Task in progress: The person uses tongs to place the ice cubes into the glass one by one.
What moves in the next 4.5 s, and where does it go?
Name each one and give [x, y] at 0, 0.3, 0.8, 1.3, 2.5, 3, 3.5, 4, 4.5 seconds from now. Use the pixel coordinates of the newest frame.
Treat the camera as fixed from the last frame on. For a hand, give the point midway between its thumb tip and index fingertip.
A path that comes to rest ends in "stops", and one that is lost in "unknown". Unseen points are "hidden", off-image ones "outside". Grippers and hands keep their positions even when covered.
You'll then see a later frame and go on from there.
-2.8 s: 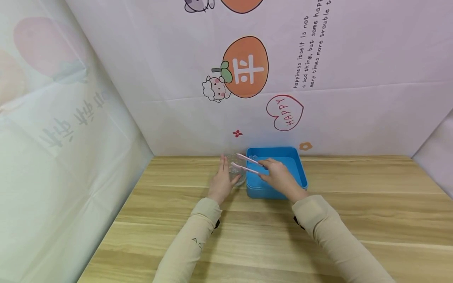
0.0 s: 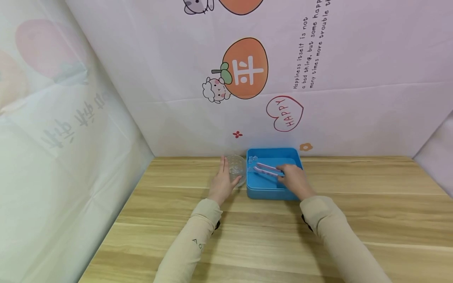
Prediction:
pink tongs: [270, 171] [273, 168] [267, 173] [266, 174] [264, 172] [269, 170] [274, 163] [266, 160] [253, 165]
clear ice cube: [251, 169] [251, 169] [251, 169] [251, 169] [252, 169] [255, 167] [260, 159] [251, 156] [237, 162]
right hand: [281, 173] [284, 172] [278, 175] [275, 175] [274, 173] [280, 171] [288, 166] [280, 164] [266, 168]

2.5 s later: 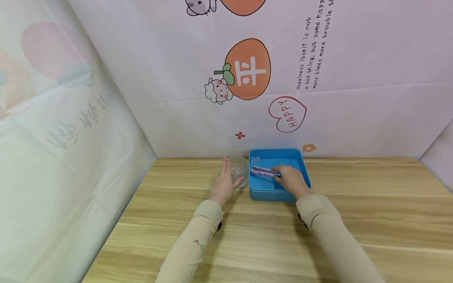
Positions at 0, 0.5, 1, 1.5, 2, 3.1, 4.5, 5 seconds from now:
pink tongs: [267, 173] [272, 171] [277, 164] [269, 161] [256, 166] [253, 167] [270, 164] [267, 165]
clear ice cube: [254, 170] [257, 167] [263, 160] [253, 157] [240, 163] hidden hidden hidden
right hand: [277, 174] [283, 172] [290, 167] [283, 165] [268, 169] [264, 171] [278, 168] [277, 168]

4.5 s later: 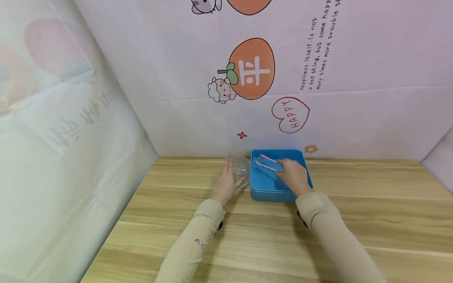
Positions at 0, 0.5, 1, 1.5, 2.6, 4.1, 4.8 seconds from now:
clear ice cube: [259, 160] [259, 160] [259, 160] [259, 160] [259, 160] [259, 170] [263, 160]
right hand: [280, 168] [279, 168] [280, 169] [281, 168] [280, 167] [284, 172] [291, 167]

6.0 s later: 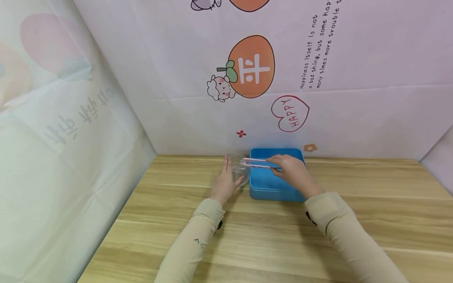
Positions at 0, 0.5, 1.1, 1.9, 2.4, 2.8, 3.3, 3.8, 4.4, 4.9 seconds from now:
pink tongs: [260, 164] [260, 164] [271, 164] [268, 171] [270, 171] [268, 169] [267, 169] [267, 170] [272, 168] [276, 159]
clear ice cube: [253, 167] [253, 167] [253, 167] [253, 167] [253, 167] [253, 167] [254, 168] [254, 168] [258, 166] [262, 156]
right hand: [272, 166] [272, 166] [282, 167] [279, 173] [279, 173] [278, 171] [278, 171] [278, 171] [283, 170] [289, 163]

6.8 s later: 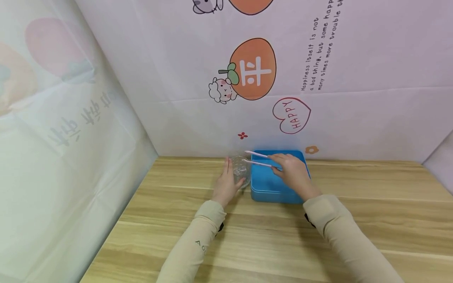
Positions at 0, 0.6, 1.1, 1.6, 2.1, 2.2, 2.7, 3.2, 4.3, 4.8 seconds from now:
pink tongs: [263, 160] [270, 161] [271, 167] [268, 165] [266, 166] [267, 167] [270, 169] [276, 165] [270, 156] [260, 163]
clear ice cube: [254, 162] [254, 162] [254, 162] [254, 162] [254, 164] [254, 165] [257, 168] [262, 163] [253, 153] [244, 160]
right hand: [274, 163] [281, 165] [282, 170] [278, 167] [278, 168] [278, 169] [281, 171] [289, 168] [284, 159] [274, 165]

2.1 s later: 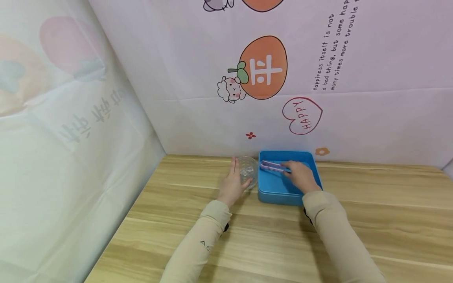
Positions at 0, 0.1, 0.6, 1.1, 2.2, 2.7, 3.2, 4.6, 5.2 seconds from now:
pink tongs: [275, 167] [275, 168] [278, 170] [284, 166] [279, 158] [269, 164] [268, 167] [278, 158] [312, 155]
clear ice cube: [263, 164] [262, 166] [265, 169] [271, 164] [262, 154] [252, 161] [251, 165] hidden hidden
right hand: [286, 170] [287, 170] [290, 172] [298, 170] [294, 161] [283, 166] [281, 170] [292, 163] [327, 161]

